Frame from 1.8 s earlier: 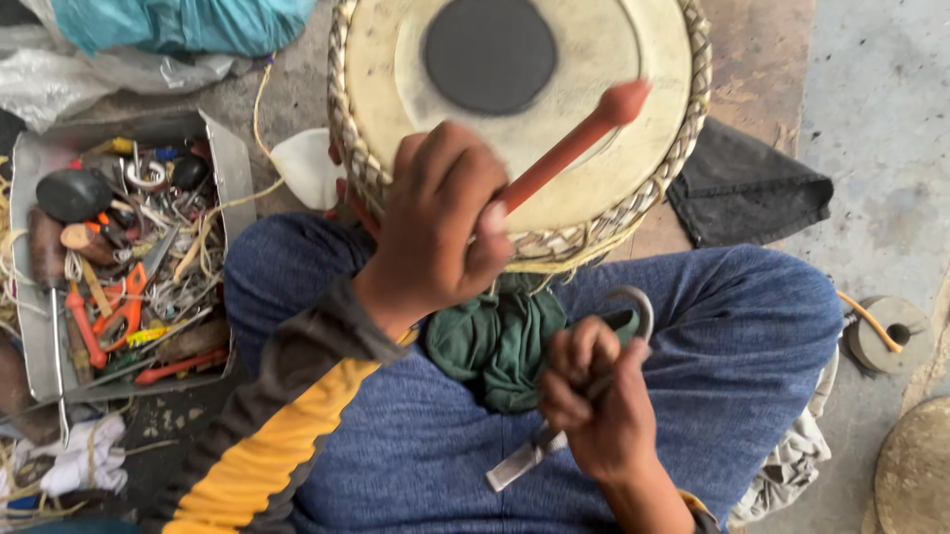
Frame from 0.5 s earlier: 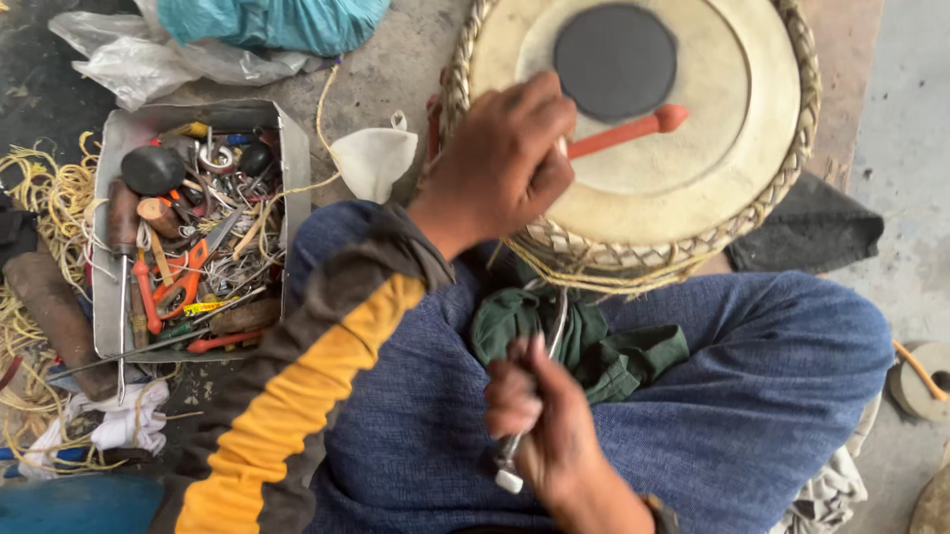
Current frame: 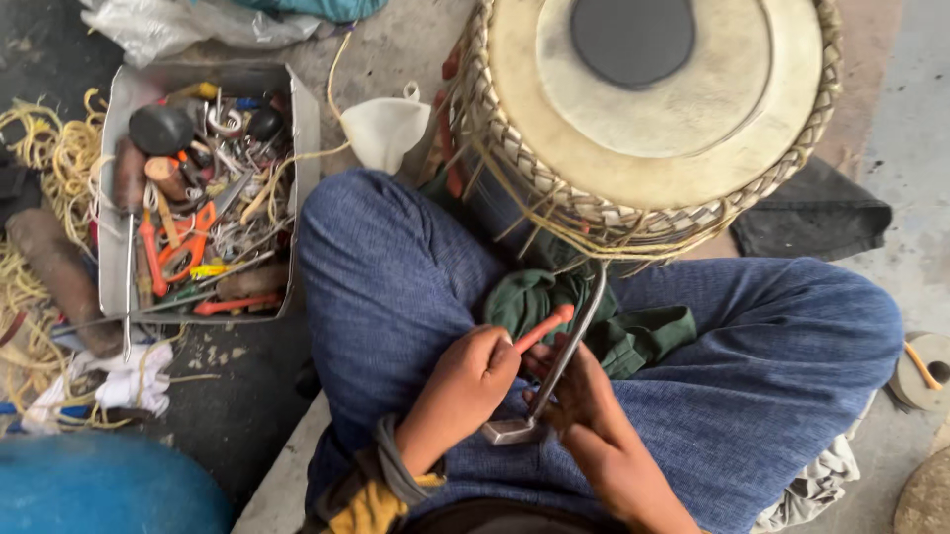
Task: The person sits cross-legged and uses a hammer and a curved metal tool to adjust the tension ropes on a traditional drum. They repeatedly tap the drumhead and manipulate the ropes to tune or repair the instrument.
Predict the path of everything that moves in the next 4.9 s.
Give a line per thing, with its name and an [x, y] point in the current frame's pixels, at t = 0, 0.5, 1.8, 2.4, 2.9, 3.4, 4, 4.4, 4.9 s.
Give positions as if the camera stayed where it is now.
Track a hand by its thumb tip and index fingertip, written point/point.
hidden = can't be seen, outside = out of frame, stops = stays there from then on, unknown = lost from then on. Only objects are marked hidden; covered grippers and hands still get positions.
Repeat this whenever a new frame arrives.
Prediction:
tabla drum with rope lacing: [641, 96] [641, 96] [641, 96] [641, 96] [619, 122] [624, 154] [625, 179] [617, 185] [621, 199]
metal hammer with hooked handle: [561, 360] [560, 362] [547, 390] [532, 380] [539, 398] [530, 410] [531, 413] [514, 415] [510, 404]
orange tuning peg: [527, 340] [527, 368] [665, 100] [611, 315] [587, 302] [556, 285] [541, 286] [512, 273] [502, 252]
left hand: [509, 347]/[501, 361] [531, 397]/[528, 393] [551, 479]/[512, 493] [533, 471]/[490, 488] [556, 499]/[532, 500] [560, 494]/[537, 500] [574, 496]/[552, 496] [559, 487]/[537, 485] [555, 479]/[537, 480]
right hand: [547, 433]/[555, 344] [556, 405]/[564, 385] [679, 164]/[676, 149] [620, 332]/[623, 310] [598, 314]/[593, 297] [571, 318]/[569, 311] [555, 317]/[564, 315] [541, 310]/[546, 304] [530, 305]/[533, 299]

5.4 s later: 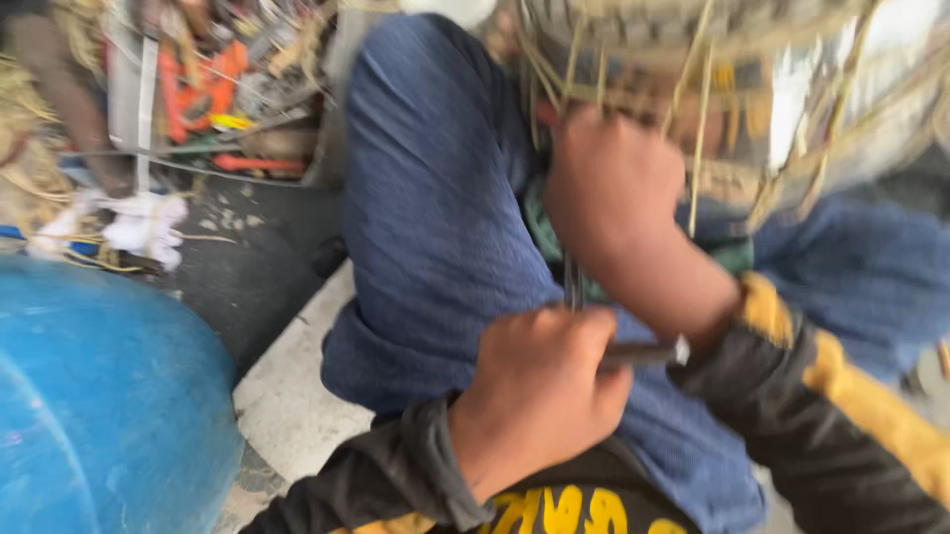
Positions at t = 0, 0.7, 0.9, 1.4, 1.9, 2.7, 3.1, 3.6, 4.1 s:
tabla drum with rope lacing: [727, 82] outside outside outside outside outside outside outside outside
metal hammer with hooked handle: [573, 274] [674, 327] [645, 315] [609, 242] [569, 209] outside outside outside outside
orange tuning peg: [546, 116] [737, 203] [737, 203] [737, 203] [737, 203] [739, 195] [677, 181] [667, 176] [676, 183]
left hand: [621, 365]/[601, 360] [651, 423]/[615, 421] [611, 389]/[587, 402] [551, 317]/[513, 286] [509, 202]/[523, 194] outside outside outside outside
right hand: [577, 138]/[599, 159] [830, 236]/[836, 213] [829, 203]/[867, 178] [695, 220]/[680, 215] [792, 244]/[792, 238] [784, 204]/[802, 193] [730, 193]/[739, 190] [718, 181]/[736, 185] [715, 194]/[744, 190]

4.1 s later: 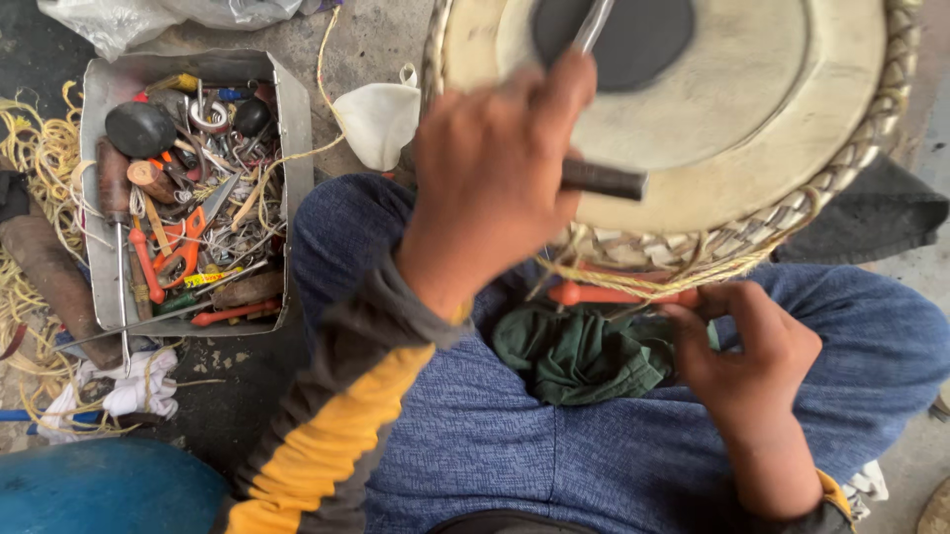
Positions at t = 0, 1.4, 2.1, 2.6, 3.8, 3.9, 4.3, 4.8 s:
tabla drum with rope lacing: [675, 119] [682, 109] [682, 109] [682, 109] [677, 107] [673, 105] [674, 104] [714, 129]
metal hammer with hooked handle: [572, 89] [642, 111] [703, 139] [533, 393] [663, 338] [662, 339] [615, 326] [608, 384]
orange tuning peg: [623, 294] [622, 287] [640, 291] [666, 290] stops
left hand: [574, 145]/[581, 95] [634, 155]/[650, 132] [634, 245]/[639, 198] [458, 390]/[459, 376] [756, 238]/[771, 103] [757, 229]/[764, 102] [765, 224]/[757, 94] [661, 276]/[720, 146]
right hand: [663, 303]/[691, 303] [688, 283]/[694, 291] [687, 300]/[691, 290] [613, 375]/[568, 353] [701, 315]/[664, 341] [699, 306]/[662, 331] [661, 299]/[622, 295] [591, 379]/[582, 387]

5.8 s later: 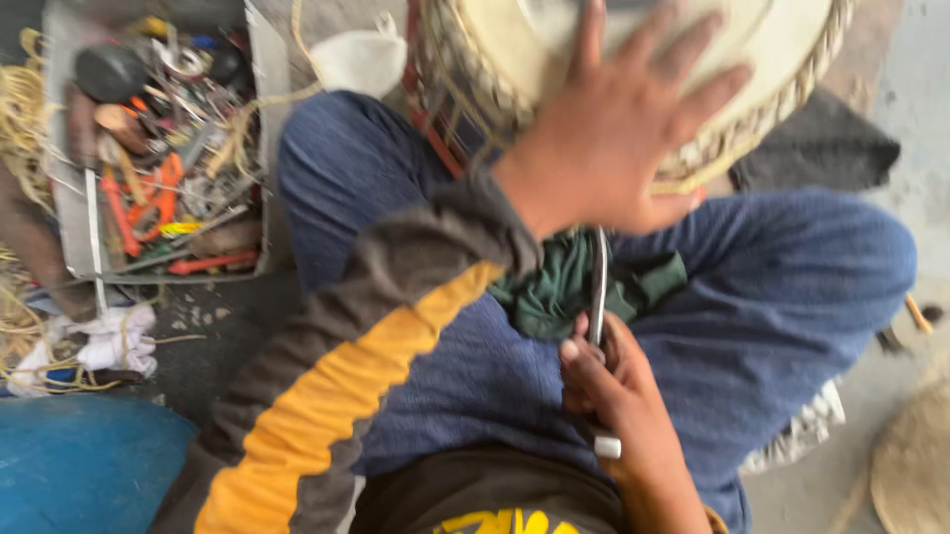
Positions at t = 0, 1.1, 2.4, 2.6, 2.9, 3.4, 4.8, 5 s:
tabla drum with rope lacing: [631, 67] [663, 46] [663, 46] [663, 46] [665, 45] [643, 57] [669, 98] [661, 101]
metal hammer with hooked handle: [597, 326] [557, 312] [562, 330] [562, 328] [561, 338] [561, 338] [576, 336] [572, 336]
left hand: [694, 191]/[744, 62] [579, 413]/[536, 403] [603, 415]/[549, 422] [598, 419]/[542, 423] [595, 427]/[550, 419] [589, 440]/[570, 422] [615, 432]/[597, 417] [604, 431]/[587, 417]
right hand: [567, 349]/[577, 333] [635, 250]/[711, 207] [634, 217]/[740, 183] [617, 226]/[742, 150] [613, 219]/[661, 125] [579, 202]/[619, 125] [587, 206]/[605, 149] [567, 212]/[618, 146]

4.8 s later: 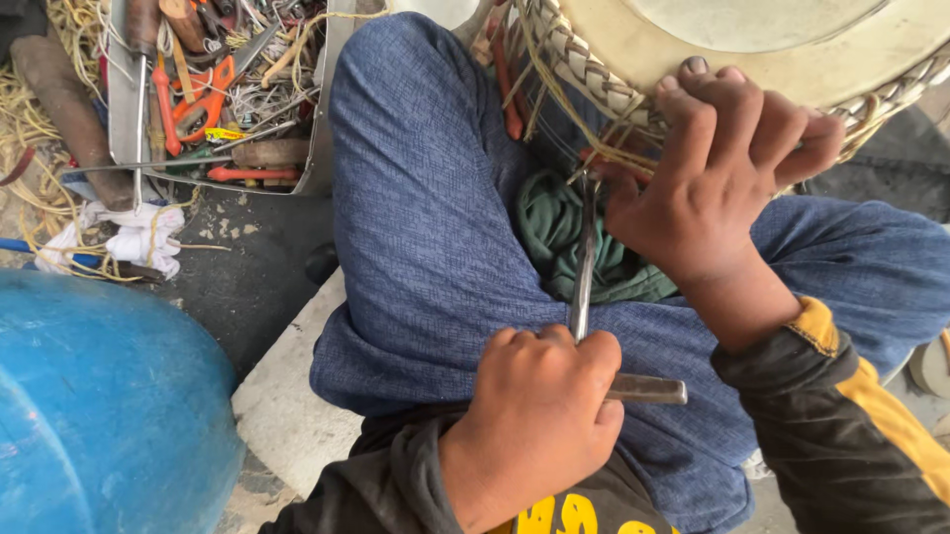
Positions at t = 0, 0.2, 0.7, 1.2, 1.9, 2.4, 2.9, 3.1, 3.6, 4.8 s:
tabla drum with rope lacing: [727, 59] [720, 59] [735, 42] [736, 28] [707, 47] [713, 55] [718, 42] [710, 37] [702, 41] [712, 25]
metal hammer with hooked handle: [582, 297] [578, 295] [574, 287] [569, 283] [582, 286] [589, 290] [570, 285] [570, 283] [572, 285] [524, 256]
left hand: [604, 396]/[589, 378] [593, 394]/[579, 376] [575, 389]/[564, 370] [575, 389]/[566, 369] [601, 407]/[583, 388] [599, 405]/[585, 389] [571, 385]/[557, 368] [571, 385]/[558, 371] [584, 391]/[572, 374] [512, 326]/[502, 307]
right hand: [617, 168]/[650, 105] [596, 170]/[666, 102] [708, 197]/[688, 124] [727, 147]/[680, 137] [709, 188]/[695, 141] [707, 204]/[691, 153] [667, 203]/[687, 128] [642, 165]/[681, 81] [623, 145]/[659, 79] [536, 249]/[545, 233]

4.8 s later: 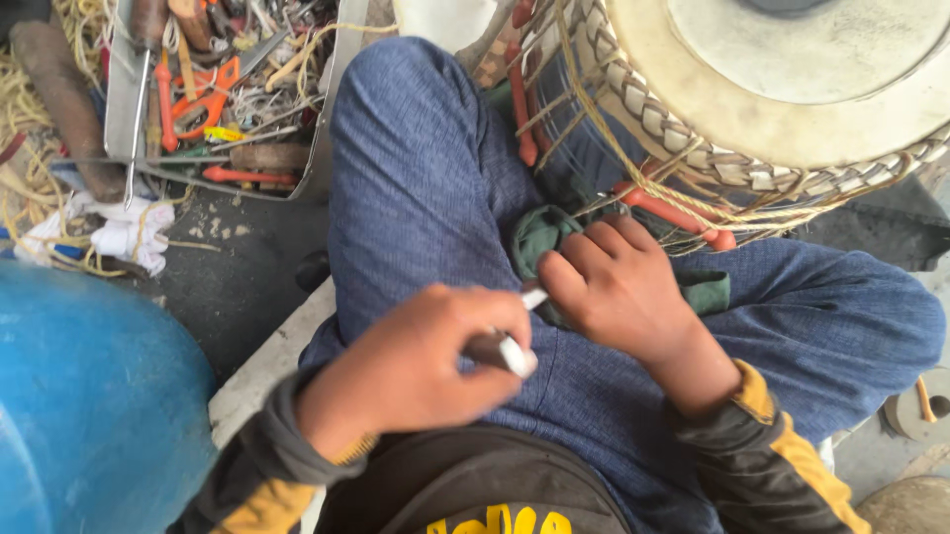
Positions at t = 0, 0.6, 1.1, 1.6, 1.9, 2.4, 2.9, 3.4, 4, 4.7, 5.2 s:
tabla drum with rope lacing: [742, 89] [774, 75] [773, 87] [765, 86] [786, 88] [778, 82] [793, 101] [769, 92] [772, 100] [783, 89] [790, 90]
metal hammer with hooked handle: [537, 297] [583, 357] [803, 404] [614, 351] [862, 407] [872, 415] [865, 455] [847, 412] [761, 370] [704, 352] [606, 400]
left hand: [523, 372]/[513, 350] [733, 185]/[828, 10] [685, 158]/[755, 5] [705, 134]/[741, 6] [693, 167]/[767, 23] [709, 162]/[777, 15] [714, 170]/[781, 35] [703, 164]/[765, 29] [685, 100]/[712, 5] [722, 128]/[752, 15] [721, 185]/[790, 36]
right hand: [547, 287]/[558, 273] [584, 375]/[578, 354] [816, 424]/[766, 428] [666, 375]/[634, 382] [851, 408]/[799, 414] [857, 407]/[814, 413] [869, 430]/[833, 438] [853, 415]/[808, 424] [783, 380]/[740, 395] [671, 381]/[652, 392] [592, 406]/[618, 405]

